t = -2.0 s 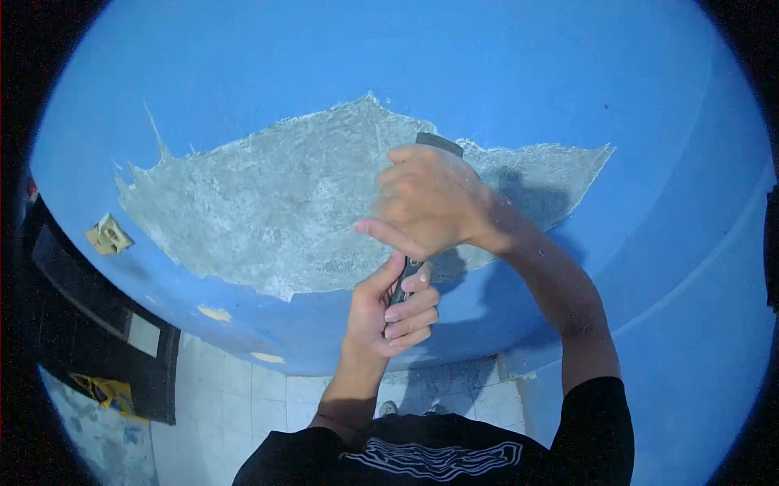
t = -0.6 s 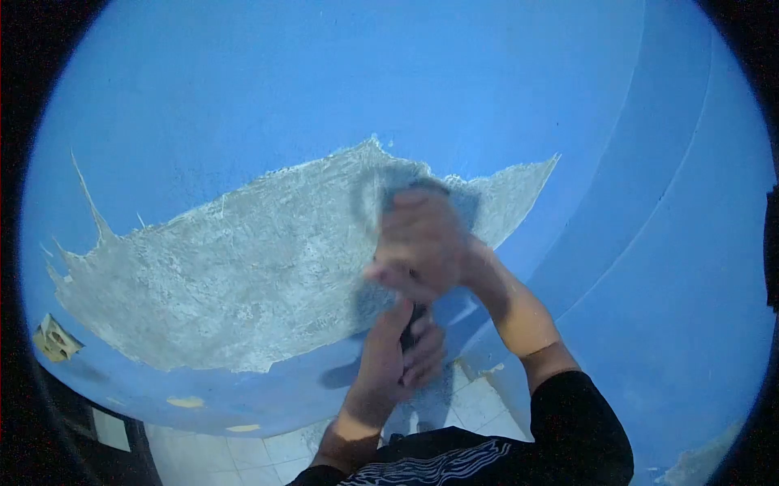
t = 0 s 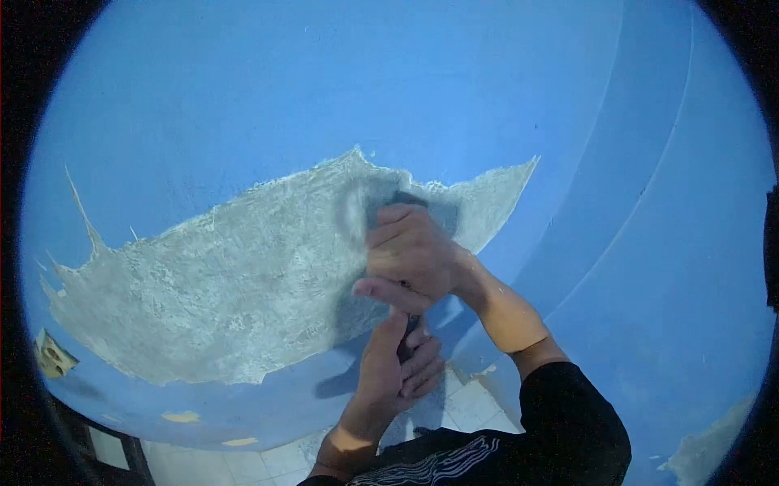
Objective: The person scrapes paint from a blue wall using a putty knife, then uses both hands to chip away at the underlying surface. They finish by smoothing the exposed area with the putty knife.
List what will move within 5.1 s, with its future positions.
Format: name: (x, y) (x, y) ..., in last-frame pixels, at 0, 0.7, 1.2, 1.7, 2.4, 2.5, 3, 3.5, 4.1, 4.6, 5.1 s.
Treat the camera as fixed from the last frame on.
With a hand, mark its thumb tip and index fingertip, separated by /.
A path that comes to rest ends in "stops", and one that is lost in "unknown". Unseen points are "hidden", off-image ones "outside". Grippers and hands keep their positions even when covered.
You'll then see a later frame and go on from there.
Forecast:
metal putty knife with black handle: (409, 277) (404, 277) (405, 274) (411, 261) (410, 276) (422, 267) (452, 239) (451, 257) (455, 274) (464, 259) (461, 262)
left hand: (390, 302)/(414, 343) (389, 297)/(408, 341) (384, 292)/(411, 336) (394, 282)/(413, 330) (407, 318)/(418, 306) (413, 303)/(426, 296) (443, 278)/(456, 274) (455, 284)/(456, 279) (458, 216)/(469, 230) (459, 203)/(464, 233) (458, 196)/(461, 230)
right hand: (358, 290)/(407, 277) (352, 270)/(394, 263) (352, 279)/(400, 271) (361, 258)/(407, 251) (371, 280)/(414, 276) (379, 269)/(424, 266) (414, 233)/(446, 234) (468, 296)/(450, 305) (462, 302)/(447, 326) (466, 294)/(454, 315) (467, 290)/(449, 305)

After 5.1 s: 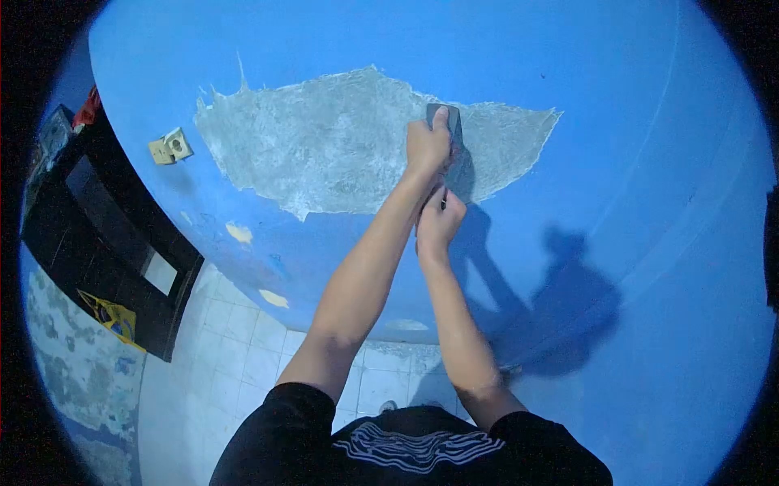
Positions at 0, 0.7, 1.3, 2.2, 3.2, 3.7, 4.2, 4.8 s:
metal putty knife with black handle: (443, 159) (449, 163) (457, 170) (498, 236) (511, 247) (462, 226) (462, 163) (472, 151)
left hand: (447, 108)/(451, 136) (446, 130)/(455, 154) (457, 134)/(464, 162) (442, 303)/(442, 236) (445, 346)/(450, 278) (436, 233)/(446, 234) (457, 131)/(470, 160) (464, 111)/(481, 141)
right hand: (441, 183)/(430, 194) (447, 181)/(434, 186) (454, 188)/(441, 207) (460, 269)/(463, 282) (440, 297)/(466, 307) (455, 253)/(448, 274) (459, 186)/(449, 190) (477, 169)/(460, 189)

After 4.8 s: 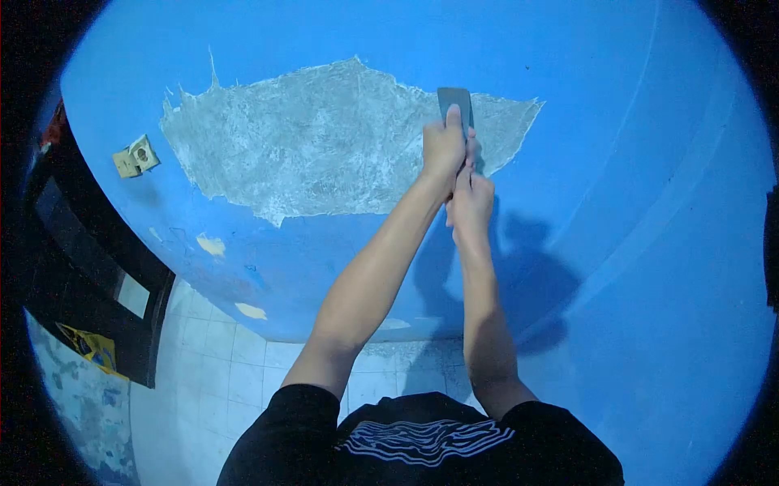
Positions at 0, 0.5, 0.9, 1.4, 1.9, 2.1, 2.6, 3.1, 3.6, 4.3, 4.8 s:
metal putty knife with black handle: (461, 143) (454, 159) (457, 153) (461, 154) (470, 155) (468, 163) (465, 155) (449, 155) (454, 150) (427, 150) (426, 147)
left hand: (453, 102)/(469, 133) (442, 114)/(459, 137) (447, 109)/(459, 133) (452, 107)/(464, 129) (455, 107)/(471, 128) (455, 114)/(468, 137) (453, 106)/(465, 125) (450, 104)/(455, 130) (453, 100)/(461, 127) (432, 101)/(437, 124) (435, 101)/(439, 126)
right hand: (467, 161)/(449, 182) (459, 167)/(443, 200) (463, 165)/(447, 198) (469, 164)/(454, 198) (479, 158)/(469, 197) (473, 174)/(459, 202) (471, 168)/(457, 191) (455, 170)/(435, 188) (461, 165)/(443, 185) (428, 169)/(408, 187) (429, 170)/(414, 183)

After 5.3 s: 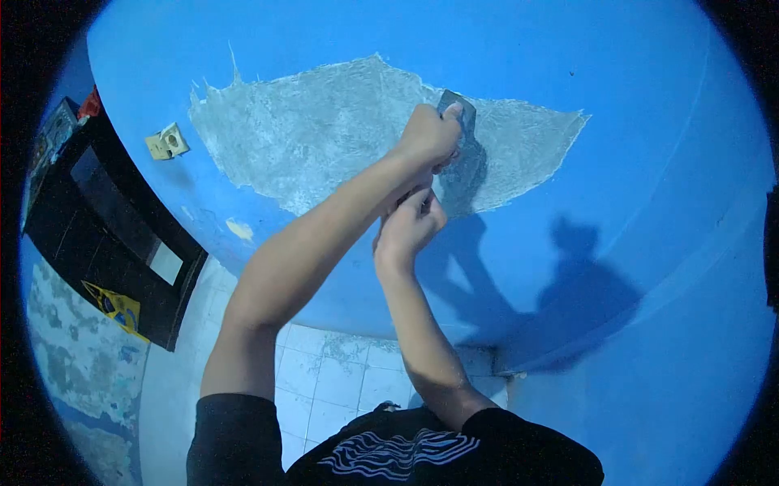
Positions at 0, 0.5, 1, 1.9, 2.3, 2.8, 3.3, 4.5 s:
metal putty knife with black handle: (435, 153) (429, 150) (447, 155) (486, 148) (483, 158) (460, 173) (458, 168) (447, 132)
left hand: (463, 104)/(453, 136) (459, 107)/(449, 138) (463, 99)/(461, 132) (461, 95)/(488, 118) (424, 286)/(428, 304) (346, 422)/(338, 422) (334, 395)/(339, 400) (343, 431)/(345, 434)
right hand: (422, 184)/(401, 186) (414, 179)/(396, 177) (436, 184)/(419, 190) (493, 171)/(491, 202) (494, 179)/(494, 207) (470, 196)/(469, 223) (473, 177)/(476, 214) (471, 134)/(480, 175)

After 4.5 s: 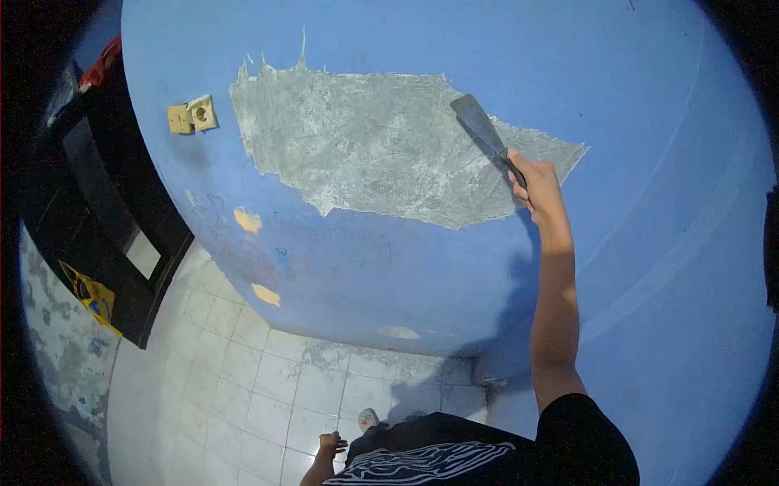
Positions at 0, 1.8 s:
metal putty knife with black handle: (497, 148) (500, 175)
right hand: (516, 152)/(516, 184) (517, 175)/(511, 199)

